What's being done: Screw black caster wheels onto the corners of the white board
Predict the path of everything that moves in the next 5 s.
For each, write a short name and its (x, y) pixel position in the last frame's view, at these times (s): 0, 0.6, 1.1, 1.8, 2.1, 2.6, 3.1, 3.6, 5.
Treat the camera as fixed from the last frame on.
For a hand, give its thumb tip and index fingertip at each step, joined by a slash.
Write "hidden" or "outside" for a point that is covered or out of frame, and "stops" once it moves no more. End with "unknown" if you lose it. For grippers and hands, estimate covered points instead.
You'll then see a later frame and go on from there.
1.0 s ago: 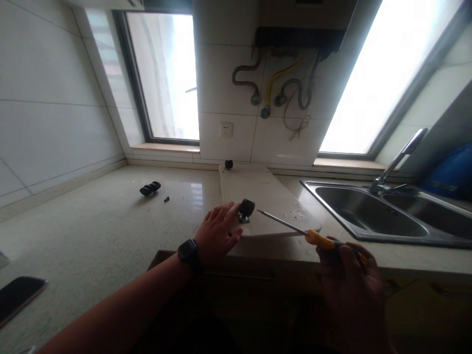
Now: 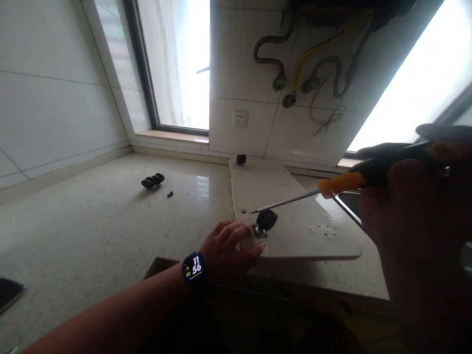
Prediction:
orange and black screwdriver: hidden (281, 183) (277, 180) (280, 171) (284, 170) (276, 177) (269, 183) (265, 182) (264, 182)

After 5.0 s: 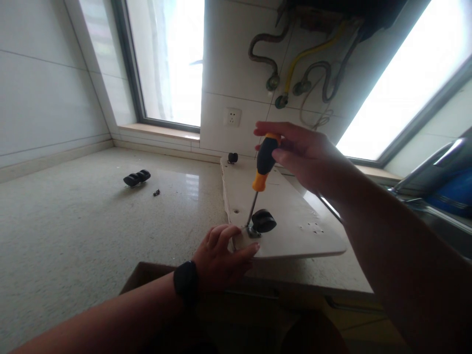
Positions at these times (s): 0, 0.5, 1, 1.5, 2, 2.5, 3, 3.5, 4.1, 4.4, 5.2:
orange and black screwdriver: (260, 180) (262, 179) (262, 182) (262, 179) (264, 184) (264, 186) (258, 187) (258, 185) (264, 183) (266, 187) (268, 189)
right hand: (271, 154)/(255, 129) (274, 154)/(256, 130) (272, 152)/(254, 132) (267, 150)/(255, 131) (262, 149)/(262, 149) (252, 153)/(268, 152) (266, 161)/(251, 144) (265, 159)/(250, 141) (270, 158)/(253, 138) (259, 164)/(267, 154) (263, 156)/(267, 156)

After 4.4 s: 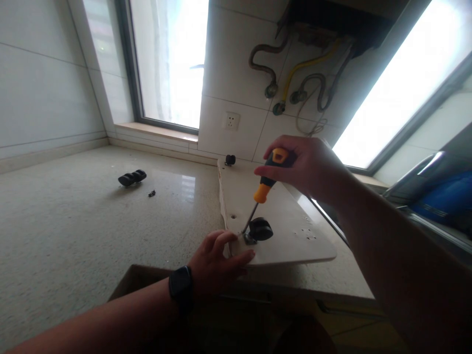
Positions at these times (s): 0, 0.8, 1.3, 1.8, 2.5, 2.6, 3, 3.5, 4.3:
orange and black screwdriver: (263, 192) (264, 193) (261, 195) (262, 196) (263, 199) (265, 201) (263, 201) (263, 203) (262, 206)
black caster wheel with metal plate: (259, 230) (260, 233) (260, 233) (260, 234) (261, 235) (261, 236) (261, 234) (261, 234) (260, 242)
small dark screw: (244, 234) (245, 236) (245, 237) (245, 238) (245, 239) (245, 240) (246, 237) (246, 239) (245, 244)
left hand: (241, 265)/(248, 253) (241, 268)/(250, 256) (242, 269)/(249, 257) (241, 269)/(249, 257) (242, 270)/(251, 258) (242, 271)/(251, 259) (242, 269)/(251, 257) (242, 271)/(251, 258) (242, 279)/(250, 264)
right hand: (256, 169)/(264, 160) (260, 162)/(264, 161) (254, 168)/(275, 162) (262, 178)/(261, 162) (255, 178)/(265, 168) (258, 172)/(275, 171) (265, 181)/(258, 165) (275, 187)/(254, 161) (263, 189)/(259, 175)

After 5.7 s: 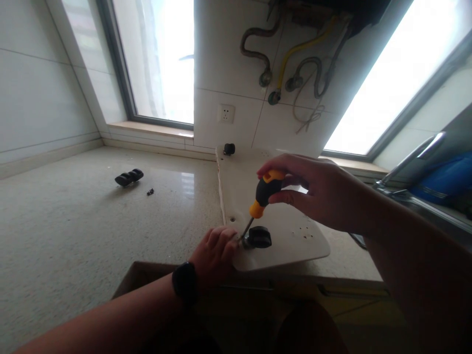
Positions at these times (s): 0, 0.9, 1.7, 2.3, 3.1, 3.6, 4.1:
orange and black screwdriver: (258, 207) (266, 207) (261, 199) (259, 194) (255, 196) (261, 193) (261, 189)
small dark screw: (241, 241) (246, 241) (246, 235) (244, 234) stops
left hand: (230, 248)/(239, 243) (231, 250)/(240, 241) (240, 253)/(240, 237) (241, 254)/(238, 236) (244, 258)/(239, 237) stops
right hand: (267, 196)/(256, 175) (272, 192)/(258, 166) (263, 182)/(250, 156) (251, 177)/(262, 156) (249, 186)/(260, 159) (264, 178)/(257, 155) (254, 174)/(261, 154)

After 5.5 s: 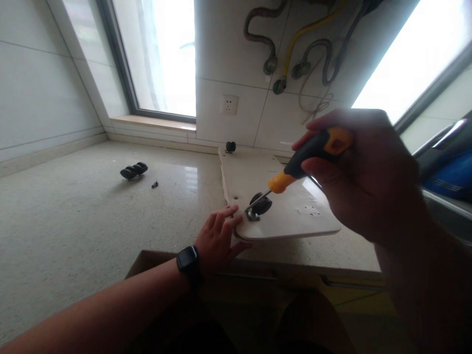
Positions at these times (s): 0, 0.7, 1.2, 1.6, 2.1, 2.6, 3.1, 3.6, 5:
orange and black screwdriver: (285, 179) (260, 174) (258, 173) (257, 177) (257, 199) (258, 201) (261, 195) (262, 196) (268, 205)
left hand: (250, 245)/(243, 218) (251, 247)/(243, 219) (251, 247)/(242, 219) (252, 252)/(243, 222) (252, 262)/(245, 222) (256, 267)/(244, 212) (256, 266)/(244, 212) (255, 263)/(245, 213) (254, 260)/(244, 211)
right hand: (299, 164)/(299, 128) (262, 153)/(250, 128) (259, 152)/(247, 129) (256, 160)/(250, 139) (266, 180)/(259, 172) (263, 182)/(263, 180) (265, 166)/(276, 175) (274, 182)/(260, 175) (268, 192)/(272, 180)

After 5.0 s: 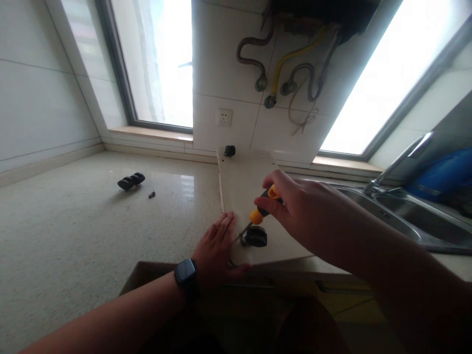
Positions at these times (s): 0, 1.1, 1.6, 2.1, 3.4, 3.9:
orange and black screwdriver: (258, 213) (253, 229) (274, 231) (272, 239) (266, 237) (266, 233)
right hand: (258, 202)/(262, 190) (266, 233)/(246, 215) (298, 234)/(285, 210) (295, 249)/(281, 226) (285, 249)/(273, 221) (280, 233)/(279, 216)

